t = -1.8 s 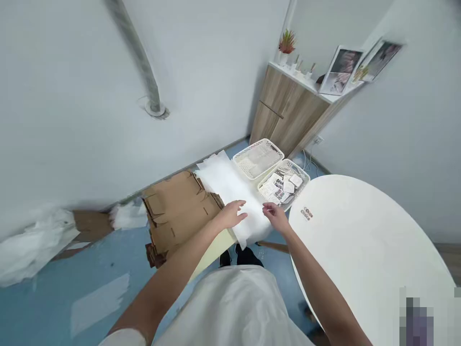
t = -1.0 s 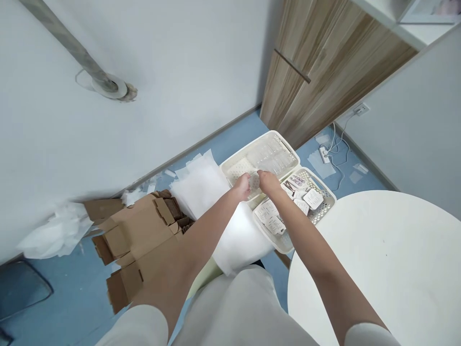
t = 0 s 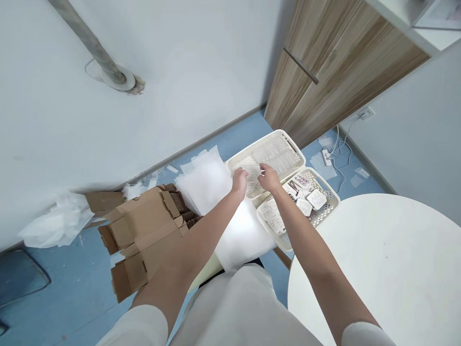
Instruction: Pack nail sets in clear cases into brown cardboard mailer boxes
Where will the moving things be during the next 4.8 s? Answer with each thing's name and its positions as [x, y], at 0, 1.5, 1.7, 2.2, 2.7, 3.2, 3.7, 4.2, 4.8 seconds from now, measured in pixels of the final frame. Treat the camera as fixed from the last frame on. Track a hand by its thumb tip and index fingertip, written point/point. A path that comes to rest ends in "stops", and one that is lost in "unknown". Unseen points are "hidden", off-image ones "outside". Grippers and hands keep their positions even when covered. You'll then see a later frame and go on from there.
clear plastic hinged case: [251, 173] outside outside outside outside outside outside outside outside
left hand: [247, 174]/[246, 169] outside outside outside outside outside outside outside outside
right hand: [261, 177]/[259, 164] outside outside outside outside outside outside outside outside

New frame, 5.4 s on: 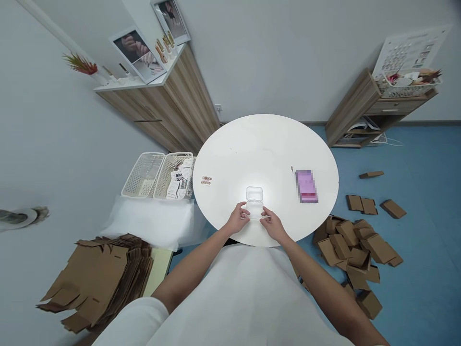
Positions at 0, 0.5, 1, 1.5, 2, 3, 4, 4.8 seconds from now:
card of press-on nails: [206, 180] [206, 180] [206, 180] [206, 180] [207, 182] [220, 192] [256, 210] [257, 209]
left hand: [249, 220]/[246, 203] [251, 221]/[249, 206] [250, 223]/[249, 208] [213, 200]/[214, 192] [203, 187]/[206, 177] [215, 199]/[217, 184] [252, 219]/[254, 204] [252, 219]/[251, 205]
right hand: [263, 220]/[262, 207] [261, 221]/[261, 213] [260, 221]/[262, 211] [241, 209]/[245, 198] [214, 190]/[215, 180] [225, 200]/[228, 185] [263, 219]/[263, 204] [264, 220]/[265, 204]

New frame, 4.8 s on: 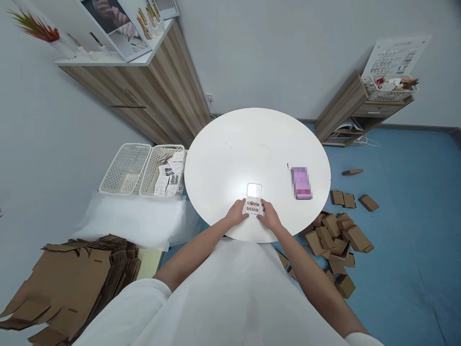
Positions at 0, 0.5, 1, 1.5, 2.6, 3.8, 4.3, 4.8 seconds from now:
clear plastic hinged case: [254, 199] [251, 204] [256, 205] [257, 206] [256, 207] [216, 191] [196, 176] [196, 173]
card of press-on nails: [253, 206] [251, 209] [255, 210] [257, 211] [256, 208] [216, 192] [206, 182] [198, 173]
left hand: [248, 215]/[247, 202] [245, 211]/[244, 207] [247, 212]/[246, 206] [249, 213]/[248, 208] [244, 207]/[247, 207] [212, 200]/[209, 193] [196, 184]/[191, 178] [199, 183]/[192, 175]
right hand: [259, 216]/[261, 200] [257, 218]/[259, 205] [269, 203]/[265, 200] [268, 202]/[266, 197] [263, 207]/[261, 199] [221, 196]/[225, 191] [198, 181]/[203, 175] [198, 179]/[204, 172]

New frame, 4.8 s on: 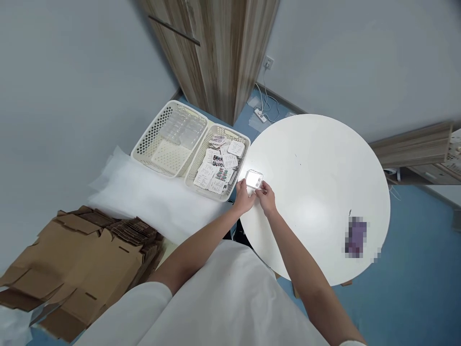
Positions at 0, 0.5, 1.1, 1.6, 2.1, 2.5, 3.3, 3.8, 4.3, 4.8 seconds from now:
white foam wrapping sheet: [158, 199] [158, 199] [158, 199] [158, 199] [158, 199] [163, 195] [164, 198] [240, 204] [283, 217] [281, 220]
left hand: [255, 194]/[245, 178] [249, 218]/[245, 206] [236, 256]/[232, 244] [202, 245]/[197, 234] [181, 224]/[182, 216] [176, 219]/[176, 216] [189, 219]/[185, 215] [227, 226]/[221, 217] [274, 231]/[269, 214] [282, 231]/[281, 218]
right hand: [257, 191]/[261, 181] [264, 216]/[265, 204] [260, 245]/[256, 238] [208, 238]/[207, 225] [193, 222]/[191, 207] [183, 237]/[174, 225] [191, 210]/[192, 201] [279, 232]/[275, 222] [318, 266]/[313, 254] [309, 269]/[310, 257]

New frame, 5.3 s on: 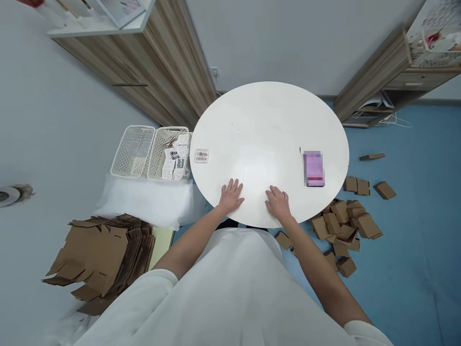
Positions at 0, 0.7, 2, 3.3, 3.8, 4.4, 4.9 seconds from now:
clear plastic hinged case: [202, 156] [202, 156] [256, 193] [254, 201] [254, 205] [251, 204] [249, 207]
card of press-on nails: [202, 156] [202, 156] [256, 194] [254, 202] [254, 205] [251, 204] hidden
white foam wrapping sheet: [254, 183] [254, 183] [254, 183] [261, 186] [263, 186] [263, 182] [260, 183]
left hand: [243, 199]/[244, 187] [201, 167]/[193, 158] [247, 202]/[249, 192] [244, 213]/[249, 204] [250, 211]/[250, 212] [248, 212]/[250, 204] [237, 219]/[242, 199]
right hand: [268, 202]/[265, 194] [216, 172]/[216, 164] [266, 205]/[260, 196] [258, 217]/[257, 219] [263, 209]/[261, 207] [255, 218]/[253, 210] [257, 215]/[256, 209]

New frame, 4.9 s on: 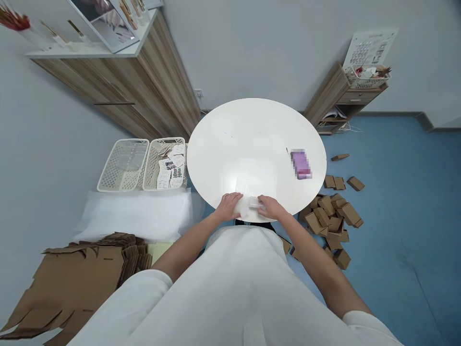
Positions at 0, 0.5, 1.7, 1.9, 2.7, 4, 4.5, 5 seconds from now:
left hand: [242, 216]/[245, 197] [246, 200]/[245, 193] [253, 197]/[256, 190] [257, 204]/[263, 194] [256, 202]/[261, 189] [243, 196]/[242, 198] [251, 202]/[254, 199] [248, 203]/[250, 192]
right hand: [260, 209]/[258, 204] [260, 196]/[257, 195] [264, 192]/[262, 191] [271, 194]/[268, 192] [261, 196]/[261, 194] [252, 202]/[252, 192] [255, 194]/[255, 191] [254, 202]/[249, 191]

